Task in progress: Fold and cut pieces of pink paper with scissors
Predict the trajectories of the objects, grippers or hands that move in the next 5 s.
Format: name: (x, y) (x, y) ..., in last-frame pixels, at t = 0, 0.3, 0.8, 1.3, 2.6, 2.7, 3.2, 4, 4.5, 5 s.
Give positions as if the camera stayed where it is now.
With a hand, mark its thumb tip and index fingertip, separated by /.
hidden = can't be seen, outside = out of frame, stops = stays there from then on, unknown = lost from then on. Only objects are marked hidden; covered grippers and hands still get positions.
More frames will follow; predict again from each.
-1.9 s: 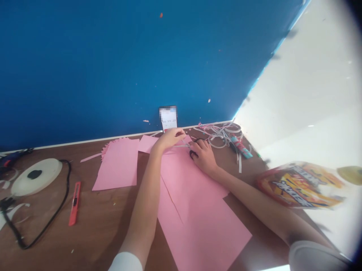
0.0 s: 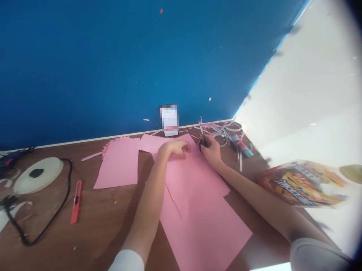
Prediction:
black-handled scissors: (202, 139) (202, 138) (201, 138) (201, 138) (196, 145) (194, 146) (190, 149) stops
folded pink paper sheet: (186, 177) (185, 177) (189, 176) (188, 176) (185, 165) (183, 162) (179, 163) stops
left hand: (184, 158)/(188, 153) (183, 158)/(186, 154) (188, 161)/(192, 155) (186, 157)/(186, 155) (184, 146)/(184, 145) (182, 144)/(182, 143) (178, 141)/(179, 140) stops
right hand: (200, 143)/(200, 137) (201, 143)/(201, 137) (200, 144)/(200, 137) (199, 144)/(199, 137) (192, 148)/(192, 141) (191, 150)/(190, 143) (190, 155)/(188, 149) stops

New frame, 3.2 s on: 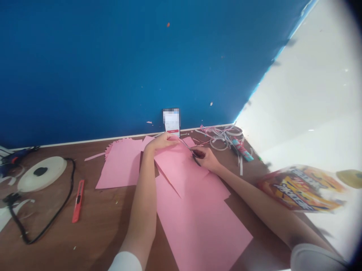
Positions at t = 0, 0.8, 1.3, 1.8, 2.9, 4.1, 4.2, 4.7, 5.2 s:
folded pink paper sheet: (181, 165) (180, 165) (179, 163) (179, 163) (179, 163) (178, 163) (178, 162) (178, 163) (177, 173)
left hand: (180, 143)/(181, 143) (178, 143)/(180, 144) (178, 143)/(179, 144) (179, 143)/(180, 143) (179, 142)/(180, 143) (179, 140)/(179, 142) (178, 140)/(179, 142) (179, 140)/(179, 141) (185, 152)/(185, 153)

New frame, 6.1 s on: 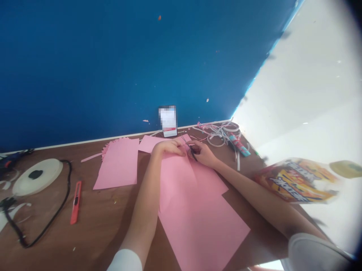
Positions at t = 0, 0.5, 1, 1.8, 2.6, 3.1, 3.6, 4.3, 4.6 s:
black-handled scissors: (190, 148) (195, 142) (197, 140) (199, 141) (192, 146) (194, 145) stops
folded pink paper sheet: (176, 176) (175, 177) (176, 176) (180, 176) (180, 174) (180, 170) (181, 164) stops
left hand: (185, 155)/(183, 153) (182, 155)/(185, 155) (183, 154)/(184, 154) (183, 150)/(184, 151) (189, 144)/(185, 149) (181, 146)/(176, 146) (180, 137)/(179, 139) (180, 135)/(180, 136) (175, 129)/(176, 119)
right hand: (190, 154)/(186, 144) (194, 148)/(192, 141) (197, 145)/(196, 139) (196, 145)/(195, 140) (189, 154)/(187, 145) (191, 150)/(191, 143) (191, 151)/(190, 142) (193, 148)/(192, 142) (192, 148)/(192, 142)

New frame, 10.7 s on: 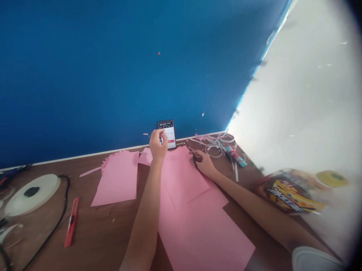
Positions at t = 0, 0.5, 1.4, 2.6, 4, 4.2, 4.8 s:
black-handled scissors: (194, 155) (192, 155) (191, 155) (202, 149) stops
folded pink paper sheet: (182, 175) (177, 171) (179, 171) (175, 165) (173, 153) stops
left hand: (164, 134)/(165, 131) (183, 148)/(187, 146) (171, 151)/(171, 152) (168, 154)/(167, 154) (161, 147)/(160, 150) (161, 146)/(159, 149) (163, 148)/(162, 149)
right hand: (191, 160)/(190, 154) (191, 162)/(188, 155) (191, 162)/(187, 154) (196, 153)/(197, 148) (196, 154)/(198, 145) (197, 152)/(200, 146) (195, 154)/(198, 146)

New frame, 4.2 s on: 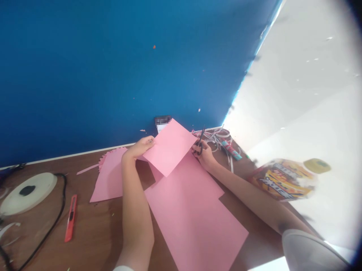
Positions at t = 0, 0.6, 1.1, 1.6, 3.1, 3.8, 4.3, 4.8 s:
black-handled scissors: (201, 142) (198, 143) (196, 144) (197, 144) (193, 147) stops
left hand: (158, 142)/(156, 145) (160, 143)/(160, 145) (163, 144)/(162, 146) (163, 142)/(162, 145) (166, 147)/(167, 144) (165, 146)/(166, 141) (166, 146)/(167, 142) (167, 144)/(168, 137)
right hand: (194, 147)/(196, 141) (192, 149)/(195, 141) (192, 151)/(194, 143) (193, 150)/(196, 141) (188, 153)/(192, 141) (189, 152)/(190, 142) (188, 153)/(190, 144) (188, 156)/(190, 147)

